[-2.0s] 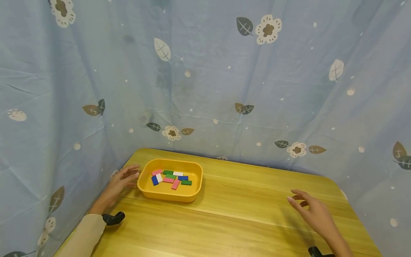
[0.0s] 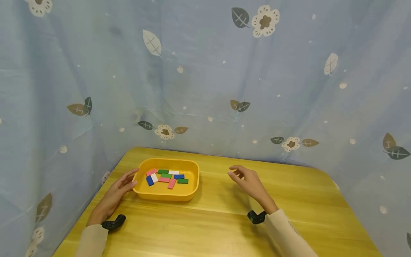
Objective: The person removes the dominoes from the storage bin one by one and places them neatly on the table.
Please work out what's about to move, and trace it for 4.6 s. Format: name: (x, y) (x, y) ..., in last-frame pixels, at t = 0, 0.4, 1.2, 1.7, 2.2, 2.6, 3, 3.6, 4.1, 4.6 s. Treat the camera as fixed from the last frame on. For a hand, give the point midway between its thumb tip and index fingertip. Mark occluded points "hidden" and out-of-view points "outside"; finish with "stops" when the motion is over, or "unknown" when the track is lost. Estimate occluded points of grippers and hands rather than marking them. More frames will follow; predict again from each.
pink domino: (171, 183) (171, 183) (171, 183) (171, 183) (171, 183) (171, 183) (171, 183) (167, 187) (166, 186) (165, 178)
right hand: (227, 172) (210, 169) (175, 171) (164, 179) (158, 183) (161, 182) (165, 182) (166, 189) (165, 188) (164, 180)

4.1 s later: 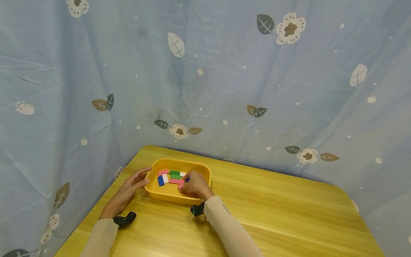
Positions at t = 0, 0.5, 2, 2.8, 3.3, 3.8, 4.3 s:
pink domino: (181, 184) (181, 176) (206, 173) (222, 176) (231, 179) (235, 183) (236, 184)
right hand: (178, 185) (178, 178) (202, 173) (219, 176) (228, 180) (232, 183) (234, 184)

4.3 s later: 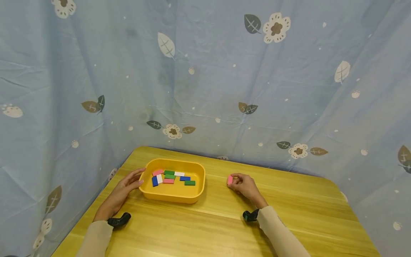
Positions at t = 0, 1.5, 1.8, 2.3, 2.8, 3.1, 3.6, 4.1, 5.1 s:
white domino: (180, 173) (180, 173) (180, 173) (180, 173) (180, 173) (180, 173) (180, 173) (177, 176) (174, 181)
right hand: (228, 181) (223, 174) (215, 169) (198, 168) (184, 170) (180, 168) (178, 167) (177, 176) (174, 180)

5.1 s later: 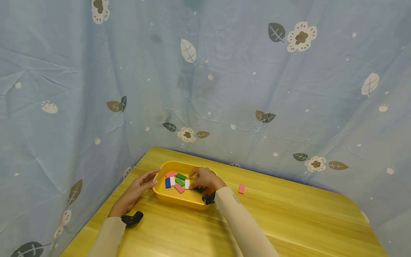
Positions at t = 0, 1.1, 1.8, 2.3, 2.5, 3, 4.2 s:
white domino: (187, 184) (187, 178) (196, 172) (210, 172) (217, 174) (234, 178) (260, 192)
right hand: (187, 183) (186, 179) (194, 173) (208, 173) (215, 174) (232, 179) (257, 192)

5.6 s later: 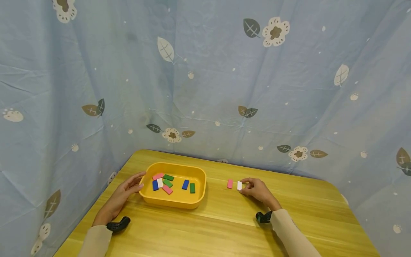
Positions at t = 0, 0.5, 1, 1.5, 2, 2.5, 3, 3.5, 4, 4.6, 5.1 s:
blue domino: (186, 184) (186, 184) (186, 184) (186, 184) (186, 184) (186, 184) (186, 184) (184, 183) (183, 181) (179, 174) (180, 174)
right hand: (238, 187) (238, 183) (224, 179) (205, 178) (186, 177) (178, 179) (178, 182) (181, 187) (178, 184) (176, 176) (177, 177)

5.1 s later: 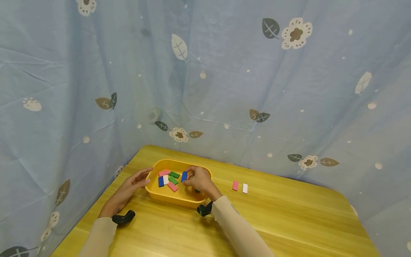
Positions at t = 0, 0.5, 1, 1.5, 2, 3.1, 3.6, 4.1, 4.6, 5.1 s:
blue domino: (184, 176) (195, 176) (210, 177) (223, 180) (234, 182) (255, 193) stops
right hand: (181, 179) (191, 177) (206, 178) (220, 180) (230, 183) (253, 194) (255, 195) (255, 194) (255, 194) (257, 190)

